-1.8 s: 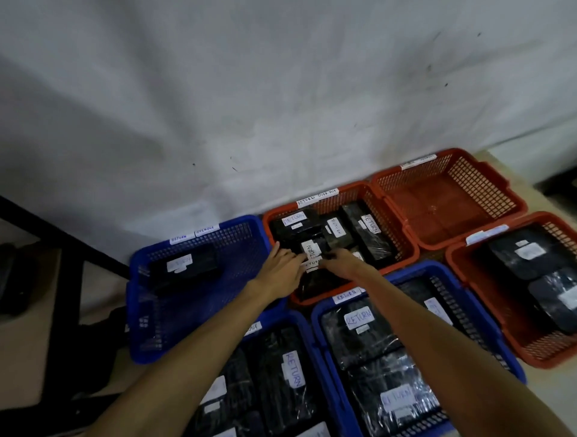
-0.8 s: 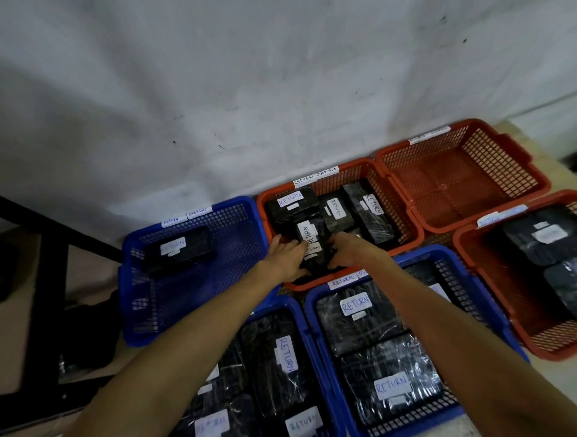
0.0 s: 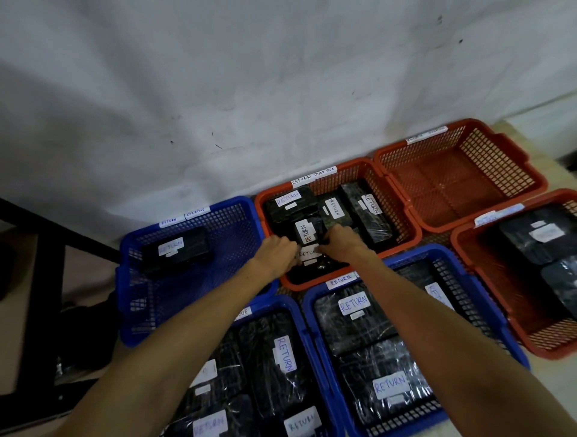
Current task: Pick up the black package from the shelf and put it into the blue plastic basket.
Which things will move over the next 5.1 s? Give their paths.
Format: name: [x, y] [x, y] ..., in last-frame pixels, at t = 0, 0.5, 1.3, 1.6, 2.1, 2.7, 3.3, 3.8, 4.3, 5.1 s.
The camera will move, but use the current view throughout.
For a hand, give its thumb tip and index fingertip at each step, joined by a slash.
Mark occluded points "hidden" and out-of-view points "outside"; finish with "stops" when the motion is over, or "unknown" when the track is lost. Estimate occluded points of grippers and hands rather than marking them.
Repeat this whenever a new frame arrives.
left hand: [299, 257]/[293, 250] [291, 254]/[294, 254] [275, 266]/[274, 240] [223, 291]/[224, 264] unknown
right hand: [316, 250]/[326, 244] [319, 252]/[325, 244] [302, 258]/[302, 251] [261, 268]/[265, 259] unknown

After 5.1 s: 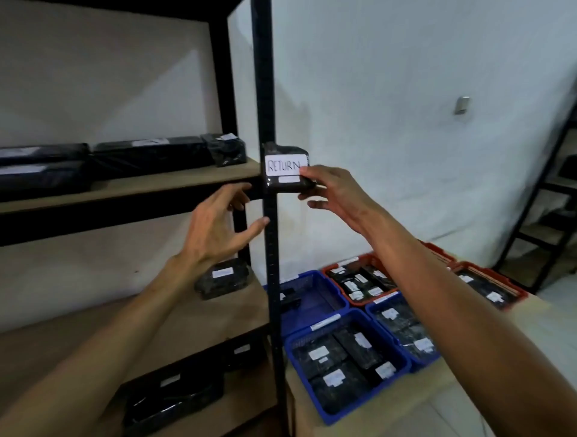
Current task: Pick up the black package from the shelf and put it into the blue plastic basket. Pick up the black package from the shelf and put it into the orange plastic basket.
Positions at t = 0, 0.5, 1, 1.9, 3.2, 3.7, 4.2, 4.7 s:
small square black RETURN package: [287, 169] [407, 236] [412, 254] [407, 253] hidden [444, 242] hidden hidden
left hand: [266, 218]/[249, 185] [346, 272]/[341, 255] [363, 285]/[358, 273] [401, 260]/[390, 252] [385, 259]/[372, 251] [365, 259]/[347, 251] [262, 271]/[238, 253] [88, 213]/[59, 195]
right hand: [301, 171]/[296, 178] [418, 239]/[416, 244] [420, 255]/[420, 260] [413, 253]/[411, 257] [390, 242]/[387, 244] [368, 241]/[363, 243] [282, 225]/[273, 228] [124, 161]/[120, 168]

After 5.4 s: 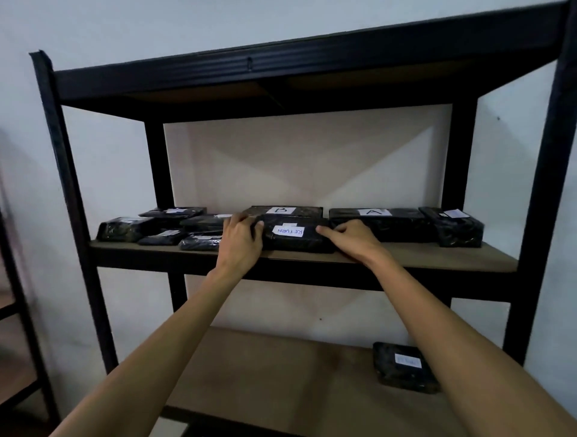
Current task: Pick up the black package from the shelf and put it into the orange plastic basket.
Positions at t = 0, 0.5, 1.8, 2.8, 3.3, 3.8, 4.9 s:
long flat black RETURN package: [293, 233] [295, 225] [312, 206] [508, 263] outside outside outside
left hand: [258, 223]/[253, 220] [266, 225]/[254, 205] [300, 204]/[296, 195] [458, 258]/[437, 249] outside [563, 430]/[538, 415] outside
right hand: [318, 225]/[326, 240] [326, 235]/[327, 226] [320, 157]/[324, 163] [548, 267]/[528, 255] outside outside outside

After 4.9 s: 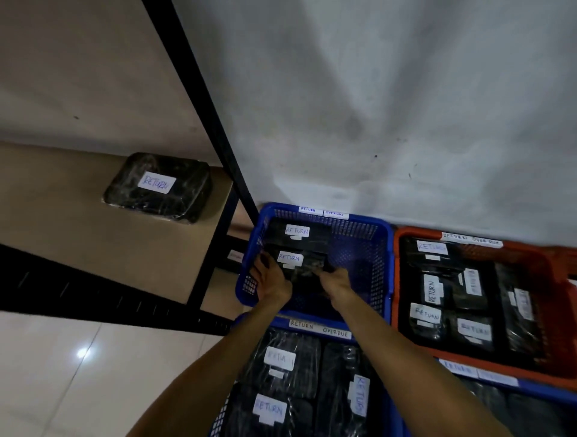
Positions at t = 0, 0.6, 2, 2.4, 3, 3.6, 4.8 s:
left hand: [281, 284]/[262, 253] [275, 268]/[273, 258] unknown
right hand: [311, 267]/[322, 269] [322, 251]/[321, 254] unknown

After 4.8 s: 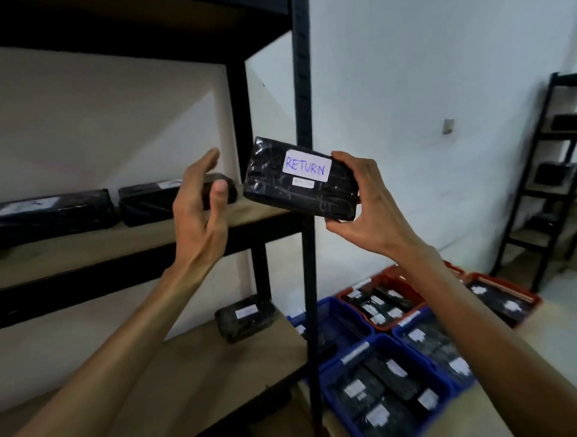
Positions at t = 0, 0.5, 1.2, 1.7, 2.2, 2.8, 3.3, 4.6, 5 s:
thick rectangular black RETURN package: [300, 178] [369, 271] [349, 301] [335, 317] [335, 321] [335, 320] [336, 319] [367, 327] [367, 327]
left hand: [217, 175]/[215, 153] [350, 291]/[353, 281] [342, 302]/[331, 308] [330, 323]/[323, 319] [329, 326]/[320, 322] [328, 327]/[321, 319] [327, 330]/[318, 321] [326, 270]/[318, 259] [200, 238]/[190, 227]
right hand: [329, 221]/[337, 154] [383, 299]/[390, 260] [354, 318]/[365, 301] [340, 333]/[351, 315] [340, 336]/[343, 320] [341, 337]/[343, 322] [341, 337]/[344, 320] [345, 255]/[339, 247] [240, 220]/[236, 212]

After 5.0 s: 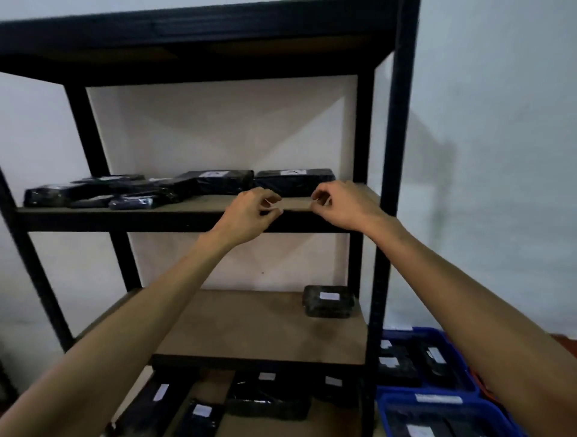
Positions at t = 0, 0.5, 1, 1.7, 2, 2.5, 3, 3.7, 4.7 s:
black package labelled A: [294, 181] [291, 181] [291, 169] [296, 152] [312, 172] [311, 178] stops
black package labelled B: [215, 181] [215, 181] [215, 181] [215, 181] [215, 181] [215, 181] [215, 181] [212, 162] [229, 168]
left hand: [281, 210]/[279, 202] [269, 167]/[253, 173] [272, 171]/[257, 168] [278, 162]/[260, 149] [296, 167]/[282, 166] [292, 166]/[275, 168] [205, 160]/[183, 161] [200, 163]/[181, 164] [219, 165]/[200, 168]
right hand: [311, 204]/[313, 198] [308, 158]/[335, 163] [306, 165]/[325, 174] [314, 150]/[338, 142] [331, 162]/[351, 166] [332, 165]/[352, 170] [234, 150]/[251, 143] [222, 165]/[244, 154] [241, 163]/[259, 172]

